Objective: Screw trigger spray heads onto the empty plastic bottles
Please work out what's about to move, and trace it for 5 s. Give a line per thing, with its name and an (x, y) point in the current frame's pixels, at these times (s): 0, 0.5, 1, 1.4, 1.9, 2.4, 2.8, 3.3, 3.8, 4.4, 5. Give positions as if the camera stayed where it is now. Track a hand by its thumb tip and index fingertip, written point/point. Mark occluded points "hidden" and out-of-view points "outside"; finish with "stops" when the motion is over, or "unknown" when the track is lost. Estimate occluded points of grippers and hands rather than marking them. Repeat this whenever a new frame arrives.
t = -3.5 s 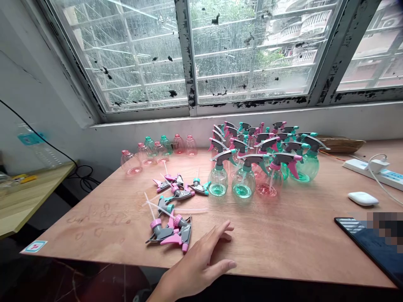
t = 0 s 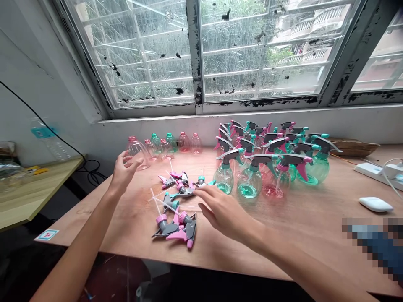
clear pink plastic bottle: (138, 154) (171, 205) (236, 238) (232, 233) (235, 230) (235, 228) (236, 229) stops
pink and grey trigger spray head: (186, 191) (242, 204) (341, 225) (340, 233) (280, 238) (280, 242) (282, 247) stops
left hand: (139, 157)/(133, 152) (160, 219)/(160, 183) (235, 265)/(222, 216) (231, 253)/(220, 212) (235, 252)/(219, 204) (230, 245)/(214, 202) (234, 254)/(213, 204) (235, 258)/(212, 203) (235, 253)/(214, 203) (233, 251)/(216, 203) (236, 262)/(213, 204)
right hand: (202, 204)/(191, 196) (182, 186)/(178, 185) (337, 222)/(328, 214) (329, 223)/(324, 227) (268, 224)/(261, 221) (263, 233)/(261, 232) (262, 241)/(262, 236) (264, 241)/(263, 238) stops

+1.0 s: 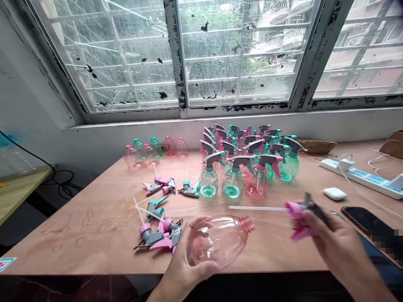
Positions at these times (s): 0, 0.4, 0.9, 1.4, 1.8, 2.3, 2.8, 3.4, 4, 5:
clear pink plastic bottle: (219, 240) (215, 235) (219, 231) (219, 229) (220, 231) stops
pink and grey trigger spray head: (306, 216) (306, 224) (259, 234) (258, 239) (260, 243) (262, 243) (263, 243) (261, 244) stops
left hand: (217, 266)/(207, 219) (214, 256)/(205, 215) (219, 254)/(203, 207) (215, 248)/(199, 206) (219, 255)/(199, 208) (220, 260)/(198, 207) (219, 255)/(200, 207) (218, 253)/(201, 207) (220, 263)/(198, 208) (214, 249)/(201, 208)
right hand: (303, 214)/(298, 208) (298, 216)/(295, 219) (249, 222)/(244, 220) (244, 232)/(244, 230) (244, 239)/(245, 235) (246, 239)/(246, 236) (247, 237)/(248, 235) (246, 238)/(247, 236) (247, 238)/(247, 235) (245, 235)/(246, 233)

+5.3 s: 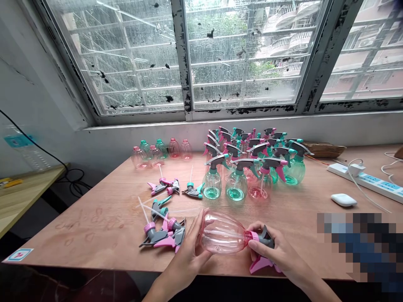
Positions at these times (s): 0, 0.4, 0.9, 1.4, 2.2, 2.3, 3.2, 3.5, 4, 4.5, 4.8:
left hand: (214, 248)/(203, 209) (219, 257)/(202, 208) (220, 261)/(200, 208) (221, 262)/(201, 208) (221, 263)/(204, 211) (222, 263)/(205, 212) (216, 255)/(205, 211) (221, 268)/(203, 210) (222, 266)/(204, 211) (222, 269)/(204, 210) (220, 259)/(204, 209)

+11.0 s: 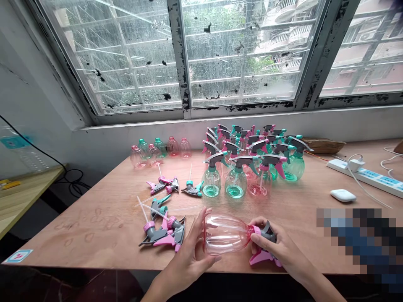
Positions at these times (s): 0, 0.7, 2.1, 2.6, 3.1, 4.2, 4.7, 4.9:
left hand: (218, 257)/(204, 209) (220, 261)/(205, 209) (220, 259)/(205, 209) (220, 257)/(205, 209) (221, 263)/(203, 209) stops
right hand: (251, 232)/(250, 230) (251, 233)/(250, 230) (252, 233)/(250, 231) (251, 234)/(249, 231) (251, 234)/(250, 232) (252, 234)/(250, 233) (251, 236)/(249, 238) (251, 236)/(251, 240)

